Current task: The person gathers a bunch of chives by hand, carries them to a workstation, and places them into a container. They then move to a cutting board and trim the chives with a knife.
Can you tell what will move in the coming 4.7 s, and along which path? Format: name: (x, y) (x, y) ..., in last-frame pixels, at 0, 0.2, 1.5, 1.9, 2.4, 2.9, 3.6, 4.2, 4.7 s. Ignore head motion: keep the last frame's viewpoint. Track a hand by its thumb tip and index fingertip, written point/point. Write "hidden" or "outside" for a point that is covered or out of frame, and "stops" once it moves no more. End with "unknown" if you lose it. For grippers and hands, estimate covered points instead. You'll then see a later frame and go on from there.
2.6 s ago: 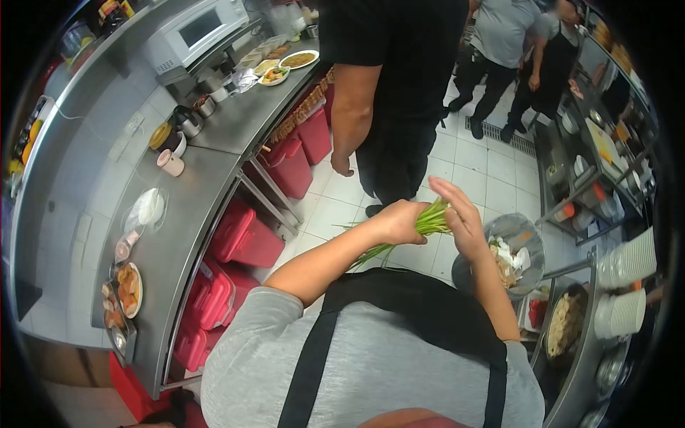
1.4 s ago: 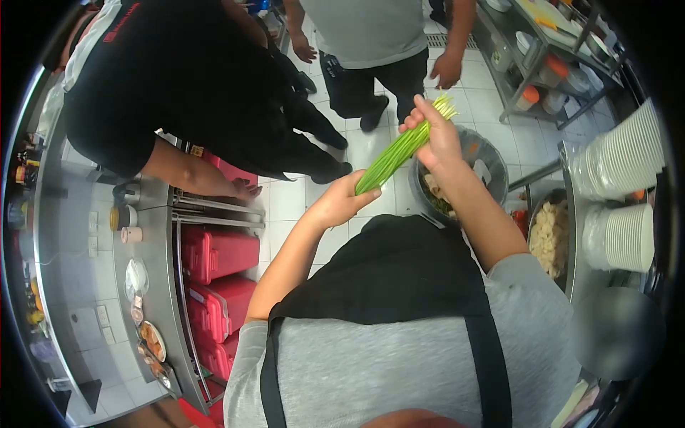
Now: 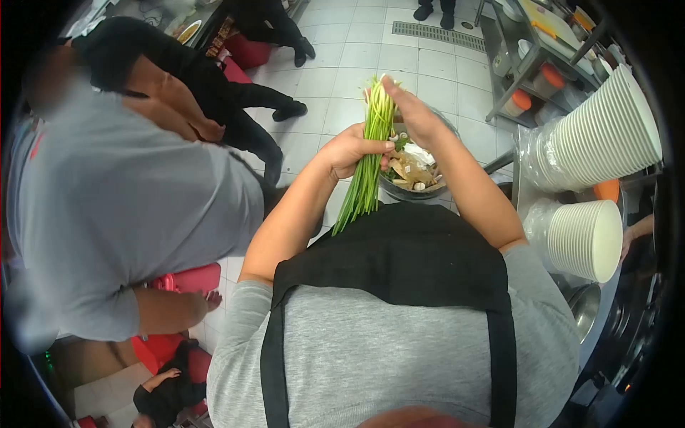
bunch of green chives: (371, 152) (363, 143) (257, 104) (263, 102) (265, 103) (263, 104) (263, 101) (272, 99) (271, 96)
left hand: (393, 146)/(394, 138) (383, 131)/(384, 125) (259, 100)/(276, 90) (269, 98)/(284, 86) (273, 99)/(288, 86) (273, 97)/(282, 90) (278, 93)/(281, 90) (284, 93)/(284, 84) (281, 90)/(281, 81)
right hand: (382, 86)/(373, 99) (393, 82)/(397, 74) (261, 93)/(269, 83) (269, 90)/(276, 80) (275, 90)/(284, 82) (287, 88)/(288, 86) (293, 88)/(293, 90) (283, 86)/(287, 86) (276, 83)/(278, 80)

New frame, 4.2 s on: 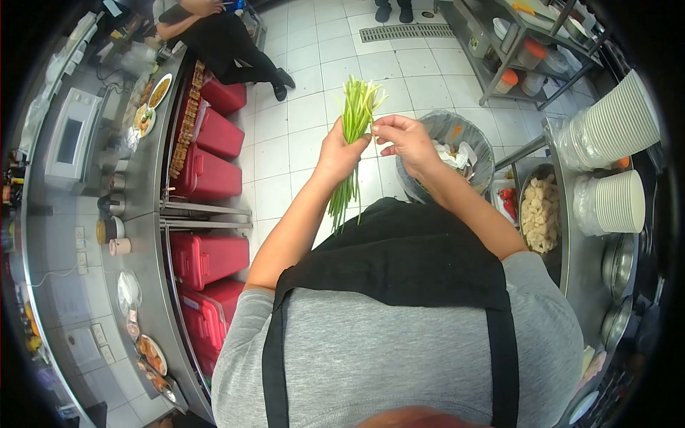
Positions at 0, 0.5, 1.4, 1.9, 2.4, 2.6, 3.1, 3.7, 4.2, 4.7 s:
bunch of green chives: (352, 144) (346, 141) (316, 140) (256, 144) (228, 83) (207, 80) (146, 116) (126, 147) (126, 137) (126, 135)
left hand: (367, 136)/(362, 124) (360, 132)/(354, 120) (331, 129)/(327, 119) (267, 144)/(274, 135) (242, 78)/(245, 79) (220, 74)/(222, 75) (151, 109)/(152, 109) (130, 140)/(129, 144) (131, 131)/(129, 137) (131, 129)/(129, 134)
right hand: (374, 128)/(373, 127) (361, 125)/(362, 121) (390, 106)/(392, 98) (275, 113)/(267, 80) (209, 63)/(208, 64) (192, 62)/(187, 71) (131, 84)/(130, 93) (144, 74)/(140, 71) (146, 78)/(145, 79) (140, 72)/(137, 72)

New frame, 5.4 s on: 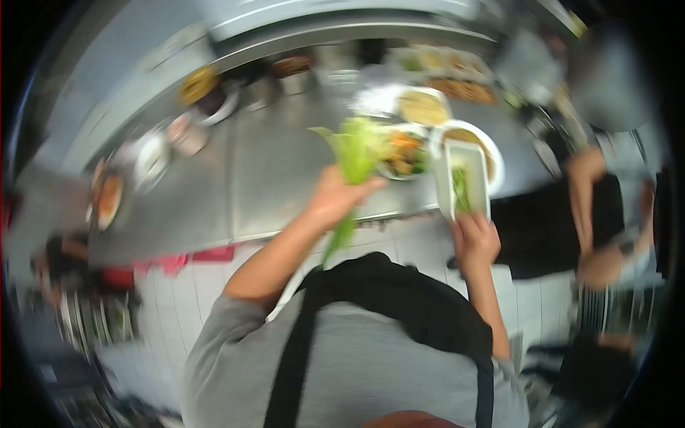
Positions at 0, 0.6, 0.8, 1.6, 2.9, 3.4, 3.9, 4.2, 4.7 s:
bunch of green chives: (351, 177) (346, 283) (378, 303) (409, 288) (549, 376) (572, 394) (573, 416) outside outside
white rectangular container of chopped chives: (463, 180) (379, 310) (411, 334) (432, 302) (540, 395) (559, 409) (561, 426) outside outside
small white spoon: hidden hidden hidden hidden (546, 396) (564, 413) (566, 427) outside outside
left hand: (382, 183)/(367, 186) (365, 278)/(352, 261) (390, 302)/(380, 285) (421, 293)/(415, 276) (552, 384)/(555, 376) (569, 403)/(571, 399) (569, 423)/(570, 421) outside outside
right hand: (457, 222)/(460, 216) (385, 332)/(379, 332) (408, 355)/(407, 352) (421, 320)/(425, 314) (537, 409)/(539, 405) (554, 422)/(556, 421) outside outside outside

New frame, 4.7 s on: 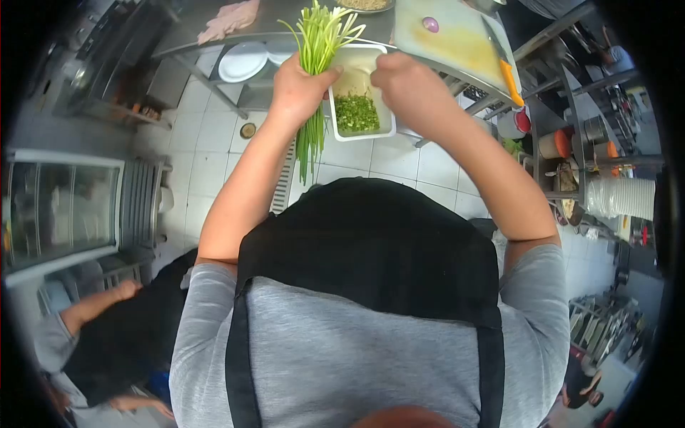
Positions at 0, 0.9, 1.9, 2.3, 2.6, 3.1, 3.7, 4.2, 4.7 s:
bunch of green chives: (314, 80) (402, 22) outside outside (335, 12) (316, 28) (320, 15) (293, 10) (460, 18)
white rectangular container of chopped chives: (360, 94) (420, 52) (411, 24) (476, 28) (479, 9) (473, 15) stops
piece of red onion: (430, 25) (430, 25) (430, 25) (430, 25) (430, 25) (430, 25) (425, 21) (420, 5) (420, 5)
left hand: (339, 70)/(330, 64) (426, 25)/(426, 19) outside outside (348, 15)/(340, 17) (335, 18)/(330, 22) (336, 5)/(330, 11) (306, 4)/(302, 10) (462, 21)/(461, 12)
right hand: (389, 98)/(385, 94) (455, 46)/(454, 42) (433, 18)/(440, 18) (496, 31)/(498, 34) (486, 16)/(490, 20) (457, 31)/(466, 27) (425, 19)/(423, 10) (423, 4)/outside (504, 74)/(502, 82)

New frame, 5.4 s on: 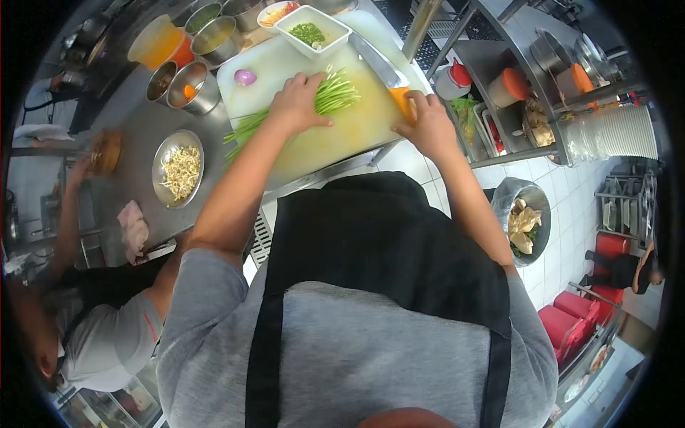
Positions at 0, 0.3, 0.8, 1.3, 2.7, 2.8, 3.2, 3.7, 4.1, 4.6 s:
bunch of green chives: (294, 109) (293, 110) (318, 112) (318, 112) (318, 112) (318, 112) (318, 112) (318, 112) (318, 112) (305, 109)
knife with orange handle: (387, 75) (394, 74) (440, 179) (471, 235) (490, 195) (479, 195) (424, 153) (420, 125) (415, 115) (419, 114)
left hand: (326, 122)/(321, 79) (335, 114)/(334, 76) (364, 59)/(370, 56) (388, 52)/(392, 52) (429, 170)/(441, 135) (377, 138)/(373, 83) (358, 98)/(349, 59) (343, 71)/(335, 70) (330, 31)/(323, 25) (342, 100)/(327, 78)
right hand: (402, 125)/(412, 101) (412, 114)/(415, 90) (434, 217)/(454, 192) (454, 274)/(467, 261) (472, 243)/(479, 233) (467, 241)/(474, 229) (428, 215)/(439, 195) (443, 175)/(447, 153) (453, 158)/(450, 136) (454, 156)/(452, 134)

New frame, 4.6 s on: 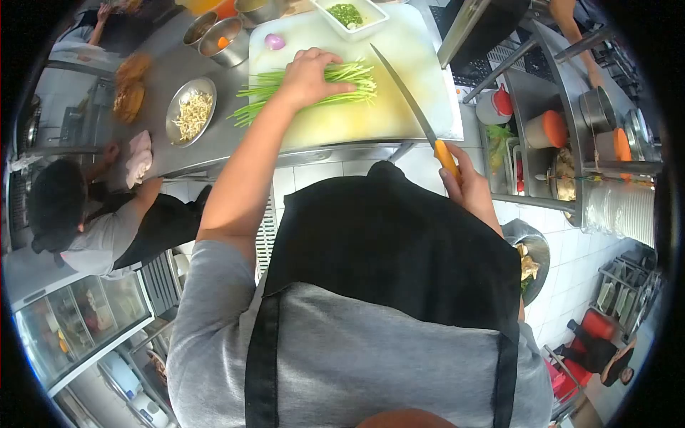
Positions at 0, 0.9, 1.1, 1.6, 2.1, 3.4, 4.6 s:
bunch of green chives: (305, 86) (277, 86) (274, 89) (273, 88) (285, 80) stops
knife with orange handle: (421, 118) (380, 109) (378, 111) (385, 110) (398, 117) (411, 123) (402, 109)
left hand: (344, 84)/(336, 60) (346, 88)/(346, 58) (349, 93)/(352, 62) (347, 89)/(344, 58) (362, 71)/(360, 57) (352, 65)/(347, 62) outside
right hand: (443, 171)/(449, 147) (388, 172)/(401, 146) (388, 176)/(401, 149) (394, 174)/(408, 150) (405, 180)/(419, 156) (416, 186)/(430, 164) (425, 176)/(430, 153)

